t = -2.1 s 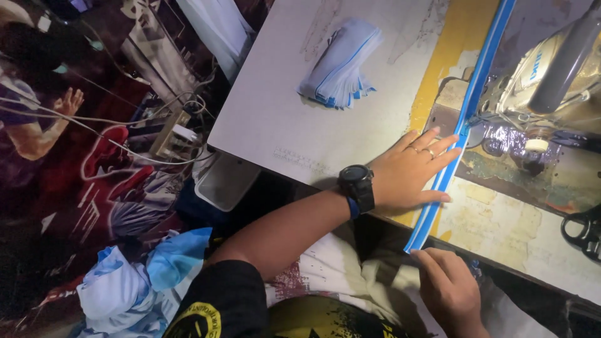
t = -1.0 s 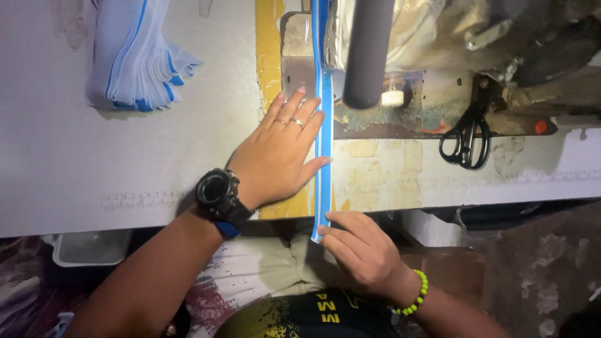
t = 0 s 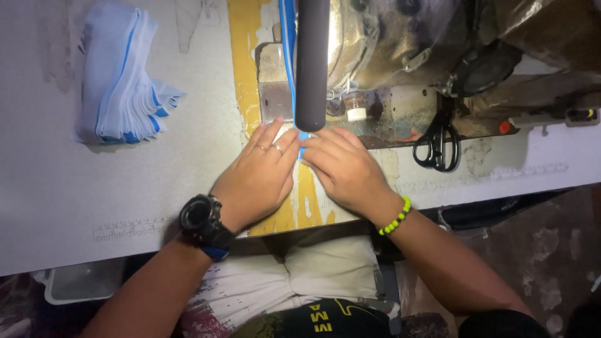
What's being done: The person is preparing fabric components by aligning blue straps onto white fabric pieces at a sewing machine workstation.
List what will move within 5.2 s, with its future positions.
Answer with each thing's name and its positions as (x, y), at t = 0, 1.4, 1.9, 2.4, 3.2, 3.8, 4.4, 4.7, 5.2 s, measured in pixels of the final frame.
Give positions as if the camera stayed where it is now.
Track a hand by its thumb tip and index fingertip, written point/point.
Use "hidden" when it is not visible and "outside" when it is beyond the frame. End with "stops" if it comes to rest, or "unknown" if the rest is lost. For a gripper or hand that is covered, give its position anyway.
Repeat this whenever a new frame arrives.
blue and white fabric strip: (291, 75) (287, 40) (275, 21) stops
blue and white fabric strip: (115, 70) (115, 70) (115, 70) (85, 99) (225, 256) (185, 192) (346, 293) (341, 331) (305, 254)
left hand: (289, 168)/(300, 140) (283, 123)/(292, 111) (79, 125)/(74, 133) (79, 167)/(81, 165) (159, 223)/(177, 206) outside (316, 321)/(333, 313) outside (301, 282)/(301, 270)
right hand: (312, 158)/(302, 157) (479, 147)/(530, 124) unknown

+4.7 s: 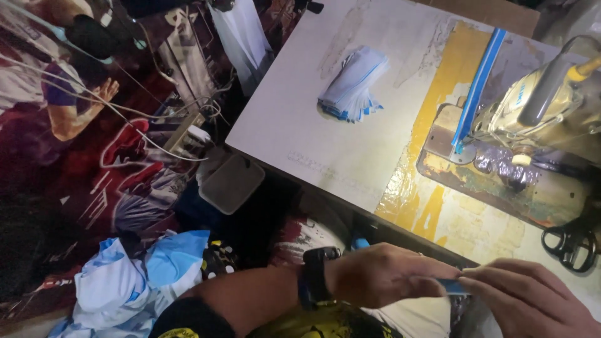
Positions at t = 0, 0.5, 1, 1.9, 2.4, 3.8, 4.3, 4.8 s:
blue and white fabric strip: (451, 284) (423, 238) (419, 217) (436, 196) (443, 196) (444, 188) (429, 209) (424, 217)
left hand: (437, 296)/(459, 274) (439, 231)/(436, 229) (439, 189)/(430, 190) (456, 155)/(451, 158) (448, 152)/(449, 152) (461, 156)/(457, 143) (418, 245)/(395, 247) (409, 265)/(406, 273)
right hand: (480, 304)/(458, 279) (406, 247)/(400, 246) (401, 241)/(394, 241) (432, 243)/(430, 220) (454, 213)/(440, 203) (420, 272)/(419, 275) (384, 302)/(381, 300) (371, 308)/(378, 319)

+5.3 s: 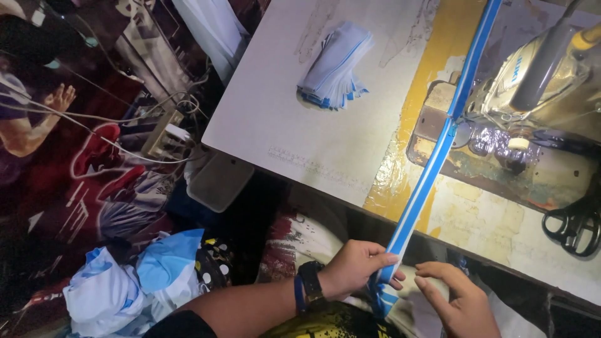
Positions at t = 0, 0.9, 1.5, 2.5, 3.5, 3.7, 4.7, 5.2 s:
blue and white fabric strip: (416, 207) (419, 201) (417, 205) (418, 202) (421, 199) (421, 203) (427, 210) (435, 193)
left hand: (398, 258)/(400, 267) (398, 257)/(402, 264) (400, 257)/(401, 265) (398, 262)/(395, 270) (403, 267)/(403, 271) (404, 265)/(404, 274) (413, 274)/(402, 282) (441, 204)/(446, 175)
right hand: (419, 282)/(415, 275) (415, 277)/(413, 277) (415, 277)/(413, 277) (410, 279)/(407, 279) (411, 277)/(406, 276) (411, 277)/(407, 277) (422, 260)/(429, 244) (418, 252)/(408, 240)

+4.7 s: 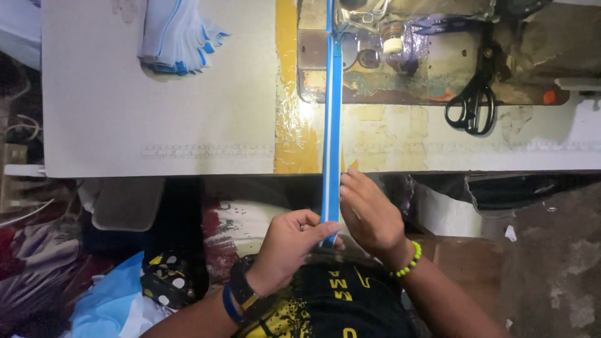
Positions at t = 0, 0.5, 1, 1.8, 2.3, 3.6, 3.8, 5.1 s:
blue and white fabric strip: (332, 155) (333, 134) (334, 130) (331, 96) (332, 86) (327, 154) (331, 147) (331, 111)
left hand: (339, 226)/(331, 237) (343, 143)/(340, 109) (337, 138)/(339, 96) (335, 111)/(327, 74) (323, 92)/(327, 76) (325, 212)/(332, 221) (328, 217)/(338, 227) (335, 109)/(328, 69)
right hand: (342, 208)/(342, 191) (334, 204)/(321, 196) (335, 210)/(325, 199) (338, 154)/(324, 151) (341, 105)/(326, 102) (319, 266)/(324, 264) (354, 213)/(351, 207) (328, 192)/(321, 186)

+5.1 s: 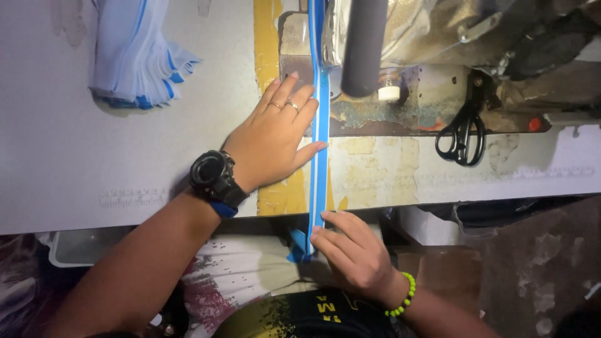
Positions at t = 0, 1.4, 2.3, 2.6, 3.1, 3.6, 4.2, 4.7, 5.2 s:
blue and white fabric strip: (320, 150) (317, 110) (319, 137) (320, 143) (325, 163) (323, 152) (321, 128) (319, 109) (318, 107)
left hand: (324, 145)/(316, 101) (290, 266)/(297, 250) (316, 257)/(319, 256) (316, 248)/(320, 254) (331, 267)/(331, 278) (333, 186)/(333, 130) (324, 150)/(317, 105) (321, 146)/(314, 108) (324, 155)/(306, 135)
right hand: (320, 244)/(313, 235) (323, 225)/(326, 222) (315, 284)/(336, 290) (310, 290)/(318, 289) (327, 270)/(324, 237) (327, 257)/(314, 245) (319, 243)/(313, 233) (330, 180)/(313, 180) (329, 125)/(316, 124)

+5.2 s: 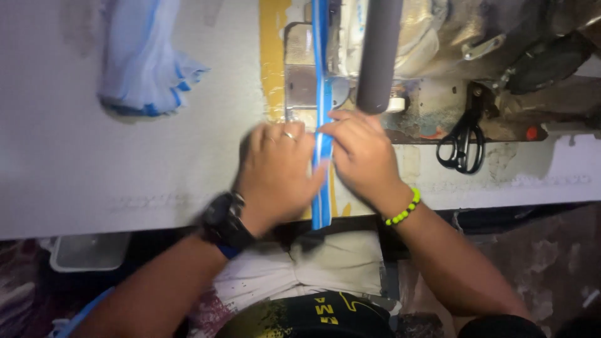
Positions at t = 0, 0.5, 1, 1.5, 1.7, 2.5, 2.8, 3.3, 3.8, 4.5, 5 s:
blue and white fabric strip: (324, 117) (323, 122) (328, 159) (330, 131) (318, 117) (320, 104) (329, 137) (330, 138) (327, 131) (327, 97) (323, 70)
left hand: (330, 165)/(312, 145) (325, 208)/(327, 209) (324, 229)/(321, 240) (336, 233)/(332, 246) (330, 238)/(325, 247) (308, 207)/(300, 210) (333, 171)/(324, 121) (332, 190)/(332, 139) (331, 159)/(326, 115) (326, 152)/(322, 118) (308, 149)/(323, 121)
right hand: (335, 135)/(322, 134) (338, 189)/(345, 182) (344, 232)/(348, 222) (355, 259)/(339, 254) (353, 257)/(337, 250) (336, 238)/(324, 228) (330, 249)/(323, 241) (332, 260)/(328, 252) (331, 263)/(329, 255) (333, 185)/(323, 180) (334, 141)/(328, 139)

